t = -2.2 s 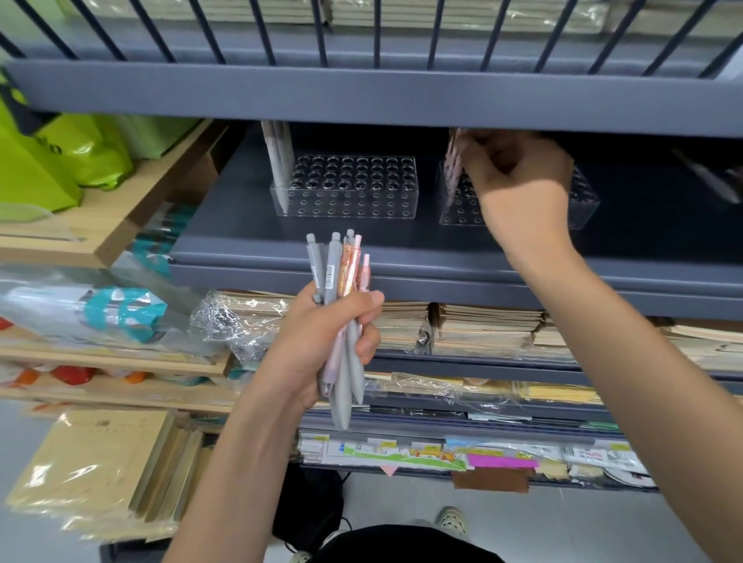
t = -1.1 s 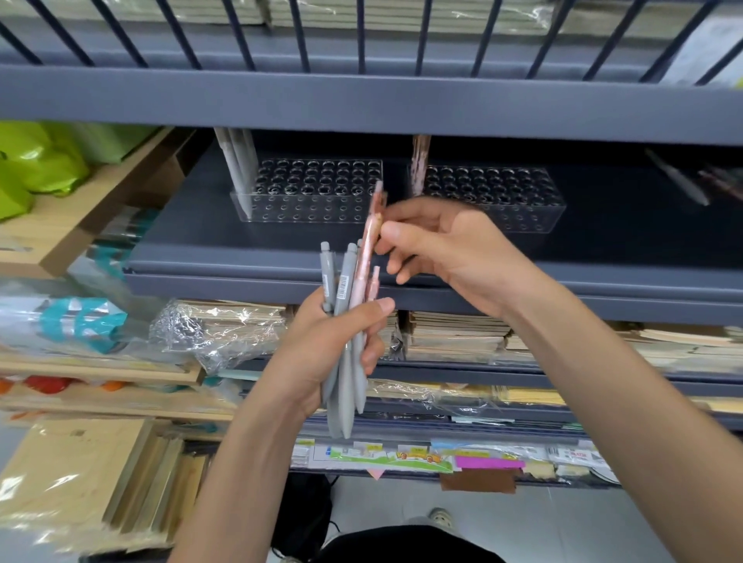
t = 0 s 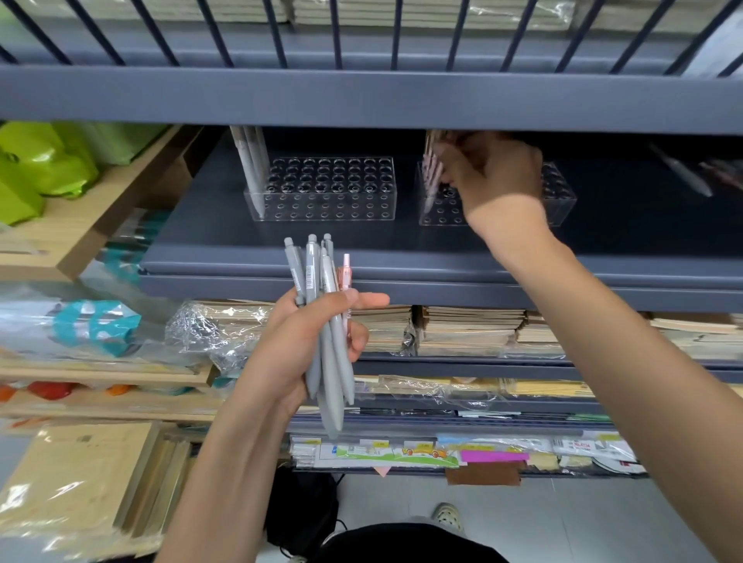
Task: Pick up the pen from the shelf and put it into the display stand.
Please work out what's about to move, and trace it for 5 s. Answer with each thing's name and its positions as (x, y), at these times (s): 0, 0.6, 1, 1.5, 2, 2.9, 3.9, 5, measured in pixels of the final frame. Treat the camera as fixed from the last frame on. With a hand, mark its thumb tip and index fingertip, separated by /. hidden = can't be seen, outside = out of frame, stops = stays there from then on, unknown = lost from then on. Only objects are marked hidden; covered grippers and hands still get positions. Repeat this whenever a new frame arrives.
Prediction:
bunch of pens: (326, 330) (320, 332) (327, 330) (381, 323) (411, 315) (386, 316) (329, 341) (186, 346)
pink pen: (346, 290) (336, 292) (348, 290) (413, 295) (451, 253) (449, 163) hidden hidden
gray pen: hidden hidden hidden hidden hidden (405, 247) (351, 288) (282, 142)
light gray pen: hidden hidden hidden hidden hidden hidden (347, 345) (169, 334)
left hand: (360, 291)/(355, 286) (348, 287)/(341, 290) (360, 291)/(350, 287) (403, 275)/(408, 278) (435, 278)/(428, 280) (406, 265)/(406, 273) (350, 286)/(355, 287) (194, 285)/(220, 290)
right hand: (436, 140)/(442, 166) (426, 137)/(433, 147) (398, 198)/(404, 204) (414, 244)/(411, 252) (472, 194)/(454, 206) (466, 129)/(452, 154) (343, 252)/(357, 262) (331, 141)/(308, 134)

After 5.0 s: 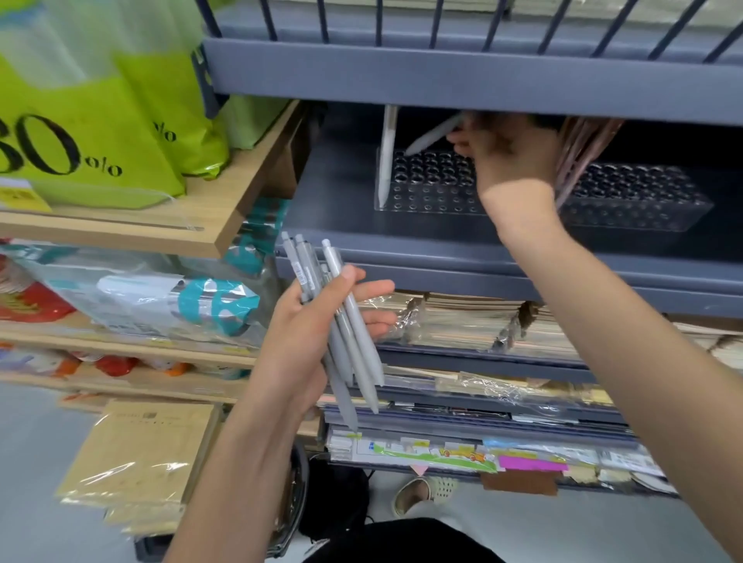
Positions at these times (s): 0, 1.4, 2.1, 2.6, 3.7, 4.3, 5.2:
bunch of pens: (337, 327) (348, 343) (337, 336) (337, 335) (345, 341) (357, 336) (341, 334)
gray pen: (439, 132) (404, 137) (404, 137) hidden hidden hidden hidden
light gray pen: (353, 313) (379, 345) (454, 153) (410, 141) stops
light gray pen: hidden (365, 344) (356, 345) (354, 344) (377, 359) (408, 268) (415, 143)
left hand: (354, 268)/(364, 276) (385, 295)/(396, 293) (355, 276)/(369, 291) (359, 276)/(356, 292) (386, 302)/(380, 305) (394, 293)/(405, 310) (349, 297)/(353, 311)
right hand: (474, 134)/(463, 127) (384, 268)/(385, 276) (478, 140)/(476, 138) (424, 111)/(417, 143) (384, 278)/(385, 283) (413, 237)/(411, 246) (436, 104)/(430, 131)

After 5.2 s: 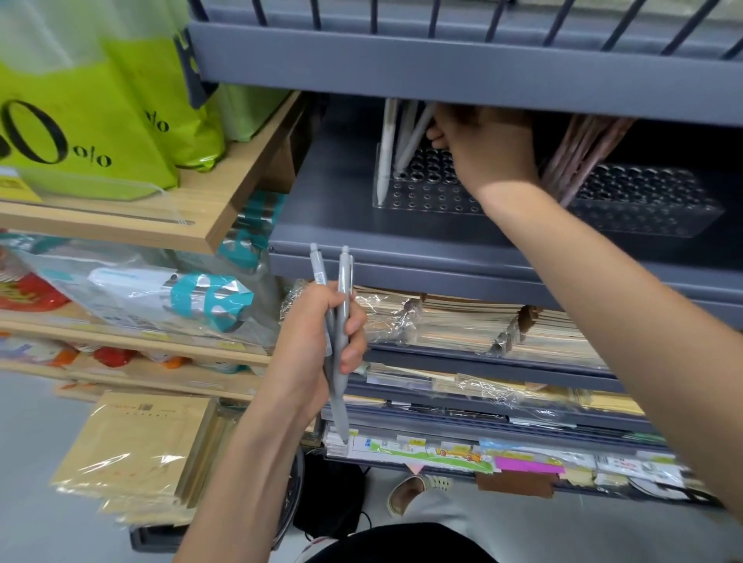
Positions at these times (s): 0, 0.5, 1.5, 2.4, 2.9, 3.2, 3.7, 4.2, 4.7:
light gray pen: (416, 139) (402, 150) (399, 141) (399, 141) hidden hidden hidden hidden hidden
gray pen: (342, 320) (341, 324) (336, 315) (426, 138) (402, 147) stops
gray pen: (324, 300) (316, 300) (306, 294) (325, 306) (330, 302) (327, 303) (331, 303) (339, 308) (338, 308)
left hand: (344, 296)/(347, 311) (340, 295)/(344, 299) (330, 283)/(336, 298) (322, 280)/(336, 305) (328, 277)/(339, 282) (325, 280)/(342, 283) (330, 279)/(341, 292) (340, 281)/(343, 300) (331, 301)/(339, 301)
right hand: (438, 99)/(432, 127) (408, 96)/(413, 130) (381, 186)/(392, 205) (475, 99)/(465, 116) (413, 87)/(414, 130) (409, 104)/(410, 125) (405, 105)/(411, 130) (399, 116)/(406, 129) (400, 176)/(397, 182)

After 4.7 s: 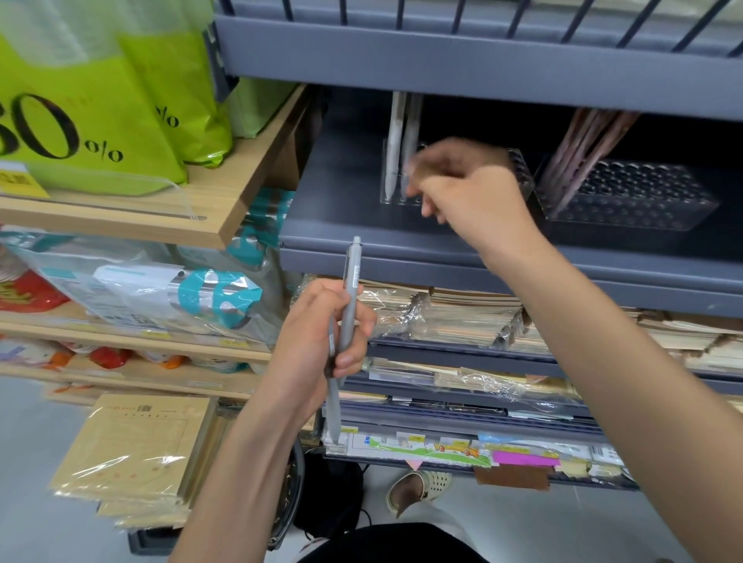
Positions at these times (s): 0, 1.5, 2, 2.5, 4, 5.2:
gray pen: (349, 302) (463, 123) (425, 133) (425, 135) (427, 124) hidden
gray pen: (333, 378) (352, 336) (351, 325) (353, 304) (450, 131) (428, 142)
left hand: (343, 295)/(351, 295) (356, 270)/(376, 251) (361, 276)/(360, 278) (359, 286)/(368, 253) (402, 266)/(382, 228) (364, 255)/(375, 230)
right hand: (411, 171)/(408, 176) (508, 114)/(496, 110) (440, 101)/(432, 124) (440, 109)/(439, 116) (482, 131)/(471, 119) (500, 172)/(486, 164)

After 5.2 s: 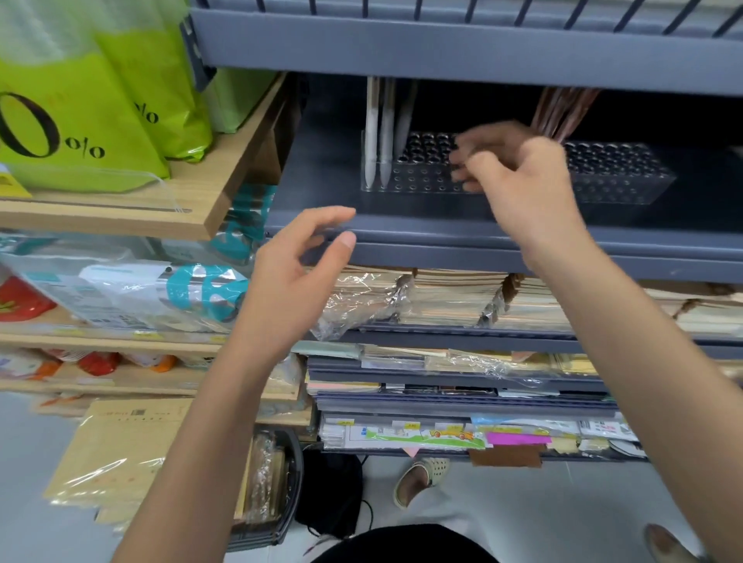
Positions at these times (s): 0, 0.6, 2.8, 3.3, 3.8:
left hand: (346, 236)/(355, 212) (333, 499)/(343, 503) unknown
right hand: (471, 151)/(457, 143) (540, 549)/(534, 552) outside outside outside

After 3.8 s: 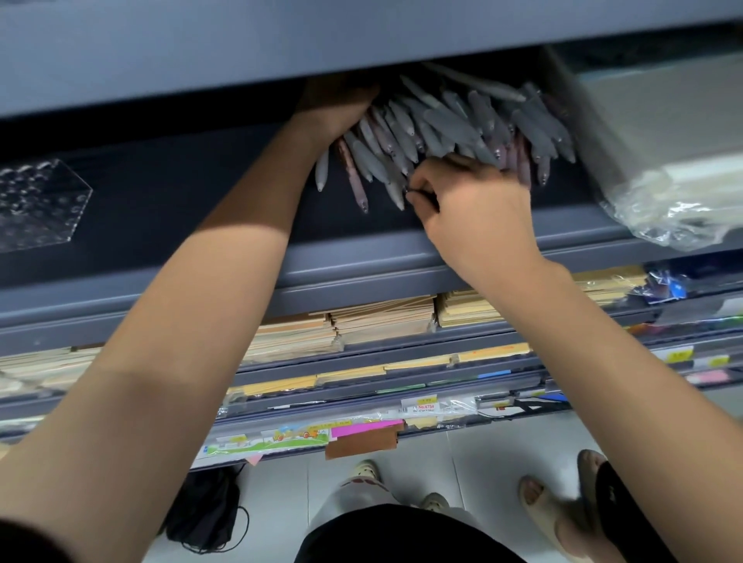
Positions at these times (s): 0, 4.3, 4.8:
right hand: (424, 183)/(423, 185) (451, 186)/(454, 162) (431, 189)/(449, 161)

